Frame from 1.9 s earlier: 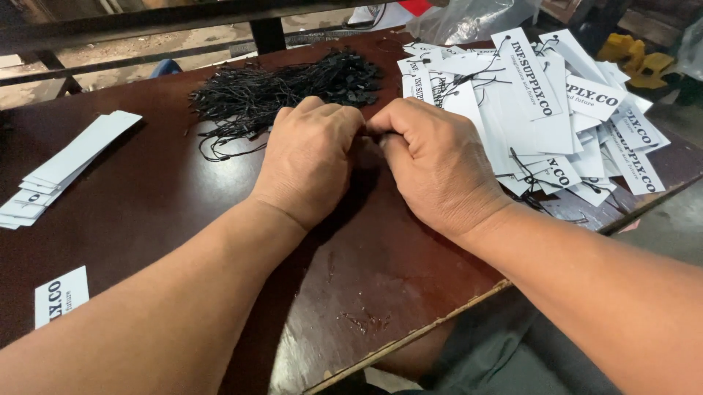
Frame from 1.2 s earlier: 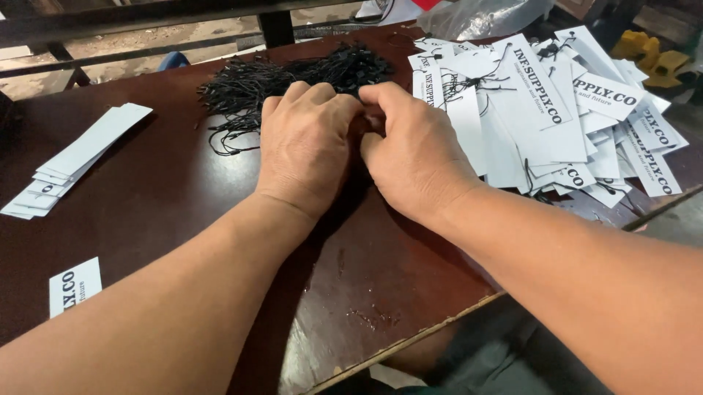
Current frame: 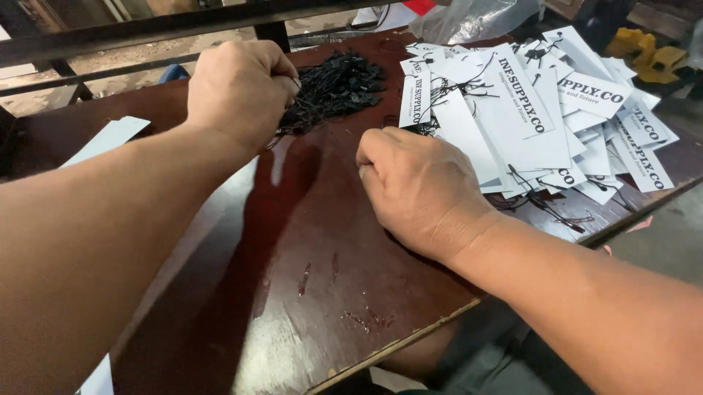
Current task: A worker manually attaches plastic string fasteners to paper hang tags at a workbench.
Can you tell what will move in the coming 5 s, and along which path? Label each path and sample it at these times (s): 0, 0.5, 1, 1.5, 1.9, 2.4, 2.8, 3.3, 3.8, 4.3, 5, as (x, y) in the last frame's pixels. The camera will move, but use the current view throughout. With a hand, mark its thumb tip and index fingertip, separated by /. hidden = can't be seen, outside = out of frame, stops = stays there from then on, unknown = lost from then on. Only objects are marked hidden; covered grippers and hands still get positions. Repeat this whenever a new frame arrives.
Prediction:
white paper hang tag: (105, 143) (105, 143) (105, 143) (105, 143) (105, 143) (117, 133) (116, 134) (113, 98) (328, 174) (315, 188) (339, 176)
black string fastener: hidden (386, 128) (347, 175) (336, 166) (338, 196) (343, 194) (342, 196) (342, 193) (352, 176) (347, 172) hidden
left hand: (280, 86)/(294, 85) (267, 90)/(280, 85) (304, 140)/(321, 143) (334, 148)/(344, 134) (289, 136)/(310, 124) (100, 152)/(61, 139) (102, 130)/(76, 147) (105, 115)/(102, 121) (318, 180)/(346, 155) (335, 144)/(354, 147) (336, 131)/(332, 148)
right hand: (379, 165)/(376, 169) (414, 154)/(406, 163) (373, 145)/(358, 127) (334, 165)/(334, 167) (334, 169)/(339, 178) (341, 162)/(345, 175) (339, 163)/(344, 176) (340, 161)/(344, 173) (355, 138)/(354, 151) (347, 138)/(350, 152) (351, 156)/(347, 163)

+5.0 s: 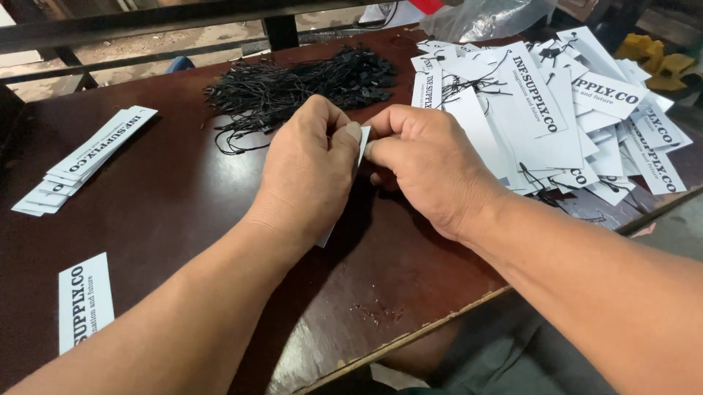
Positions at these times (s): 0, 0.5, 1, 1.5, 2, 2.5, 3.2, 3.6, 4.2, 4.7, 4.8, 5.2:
white paper hang tag: (354, 170) (340, 190) (353, 190) (352, 192) (351, 198) (351, 200) (355, 201) (357, 197) (353, 200) (350, 201) (349, 201) (335, 199)
black string fastener: hidden hidden hidden hidden (323, 134) (341, 156) (342, 157) (343, 155) (342, 157) (340, 156) (341, 159) (335, 155)
left hand: (349, 126)/(344, 143) (335, 128)/(335, 147) (333, 130)/(330, 149) (329, 134)/(323, 148) (281, 112)/(276, 120) (323, 132)/(315, 138) (322, 135)/(318, 141) (321, 136)/(319, 142) (320, 136)/(315, 142) (317, 137)/(312, 141) stops
right hand: (364, 151)/(360, 158) (358, 159)/(352, 147) (374, 150)/(355, 130) (356, 170)/(348, 144) (349, 174)/(349, 141) stops

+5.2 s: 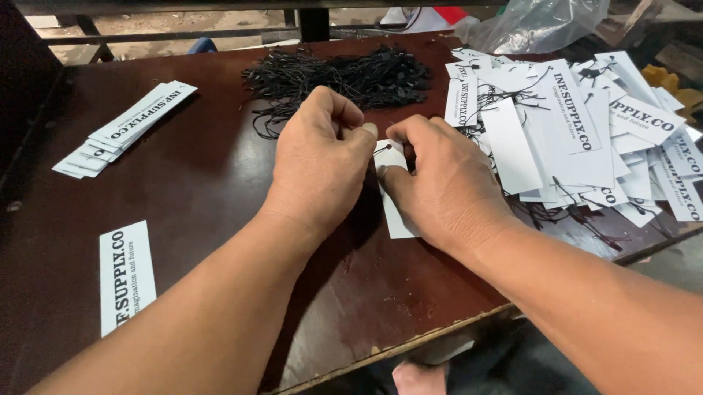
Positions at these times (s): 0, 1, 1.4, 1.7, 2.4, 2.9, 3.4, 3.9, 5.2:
white paper hang tag: (392, 191) (396, 192) (391, 193) (395, 192) (396, 189) (415, 173) (436, 155) (515, 113) (581, 93)
black string fastener: (380, 150) (384, 151) (378, 152) (381, 152) (376, 146) (355, 128) (361, 151) (507, 40) (559, 67)
left hand: (363, 131)/(359, 132) (364, 132)/(359, 132) (360, 132)/(357, 131) (360, 133)/(356, 132) (357, 128)/(341, 118) (264, 130)/(242, 106) (297, 142)/(305, 143) (279, 132)/(275, 115) (288, 148)/(300, 149)
right hand: (389, 170)/(391, 139) (386, 168)/(392, 138) (386, 169)/(392, 138) (385, 168)/(392, 141) (393, 169)/(396, 135) (430, 151)/(428, 100) (452, 128)/(454, 106) (526, 61)/(535, 40) (357, 124)/(346, 120)

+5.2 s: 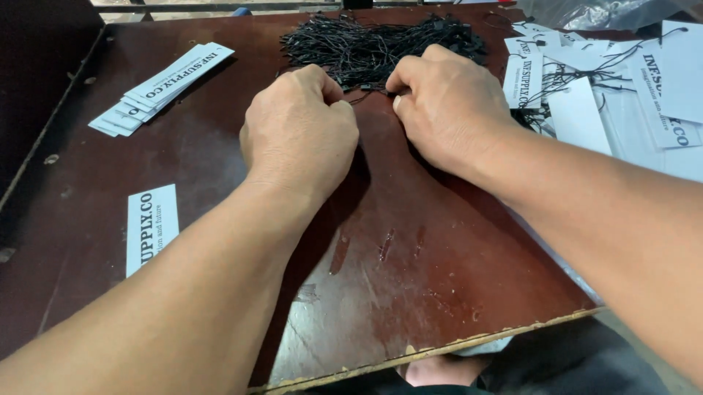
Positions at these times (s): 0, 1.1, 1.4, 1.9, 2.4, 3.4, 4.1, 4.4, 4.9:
black string fastener: (371, 92) (374, 92) (374, 90) (373, 89) (380, 92) (413, 97) (500, 96) (446, 58) (435, 55)
left hand: (328, 114)/(340, 117) (328, 112)/(343, 115) (326, 113)/(342, 116) (333, 109)/(340, 109) (335, 110)/(339, 108) (390, 119)/(394, 57) (381, 83)/(389, 83) (360, 55)/(367, 48) (336, 40)/(333, 44)
right hand: (404, 94)/(391, 90) (410, 92)/(396, 93) (411, 93)/(397, 93) (411, 95)/(408, 105) (423, 78)/(424, 86) (436, 105)/(436, 91) (543, 78)/(539, 66) (526, 81)/(514, 67) (526, 85)/(518, 65)

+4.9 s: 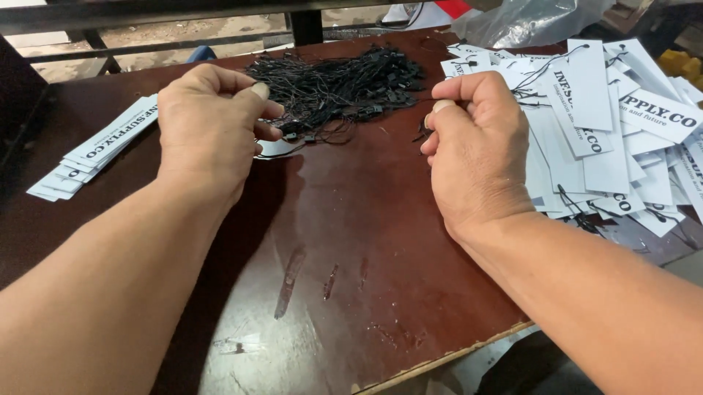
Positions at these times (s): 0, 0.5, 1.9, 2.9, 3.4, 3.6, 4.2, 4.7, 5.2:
black string fastener: (357, 97) (362, 177) (346, 174) (349, 191) hidden hidden hidden hidden hidden
white paper hang tag: (121, 132) (121, 132) (121, 132) (121, 132) (121, 132) (144, 111) (118, 99) (132, 116) (136, 119)
left hand: (264, 90)/(260, 94) (313, 134)/(307, 150) (333, 164)/(344, 142) (312, 136)/(321, 126) (158, 115)/(129, 97) (138, 129)/(127, 120) (81, 104)/(89, 98) (95, 124)/(89, 114) (112, 129)/(117, 130)
right hand: (444, 117)/(434, 99) (407, 127)/(393, 123) (352, 175)/(359, 177) (356, 168)/(369, 176) (362, 159)/(373, 180) stops

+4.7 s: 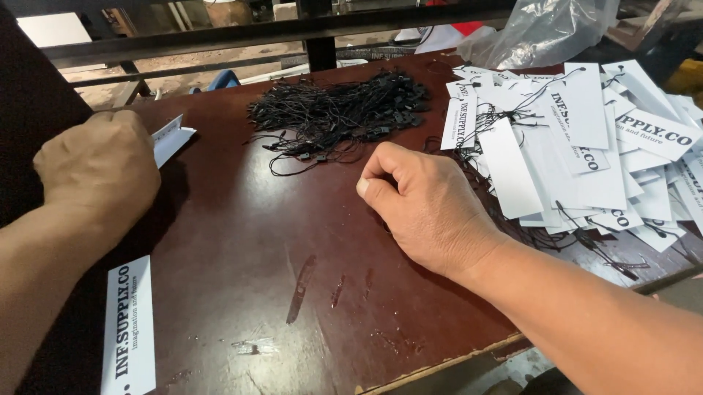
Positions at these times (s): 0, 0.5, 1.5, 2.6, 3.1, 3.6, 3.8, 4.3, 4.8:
black string fastener: hidden hidden hidden hidden (371, 182) (369, 186) (369, 187) (359, 173) (349, 160)
white paper hang tag: (164, 140) (168, 144) (152, 112) (351, 206) (338, 213) (343, 220) (345, 224) (357, 239) (380, 215)
left hand: (132, 149)/(127, 139) (147, 152)/(150, 153) (132, 113)/(129, 113) (358, 178)/(379, 156) (357, 174)/(379, 157) (365, 168)/(378, 169) (359, 165)/(367, 174) (353, 169)/(347, 188) (317, 156)/(318, 173)
right hand: (366, 182)/(374, 200) (367, 180)/(375, 199) (367, 182)/(373, 198) (375, 177)/(375, 185) (382, 165)/(379, 179) (379, 165)/(379, 178) (370, 165)/(373, 182) (374, 179)/(363, 194) (377, 170)/(385, 187)

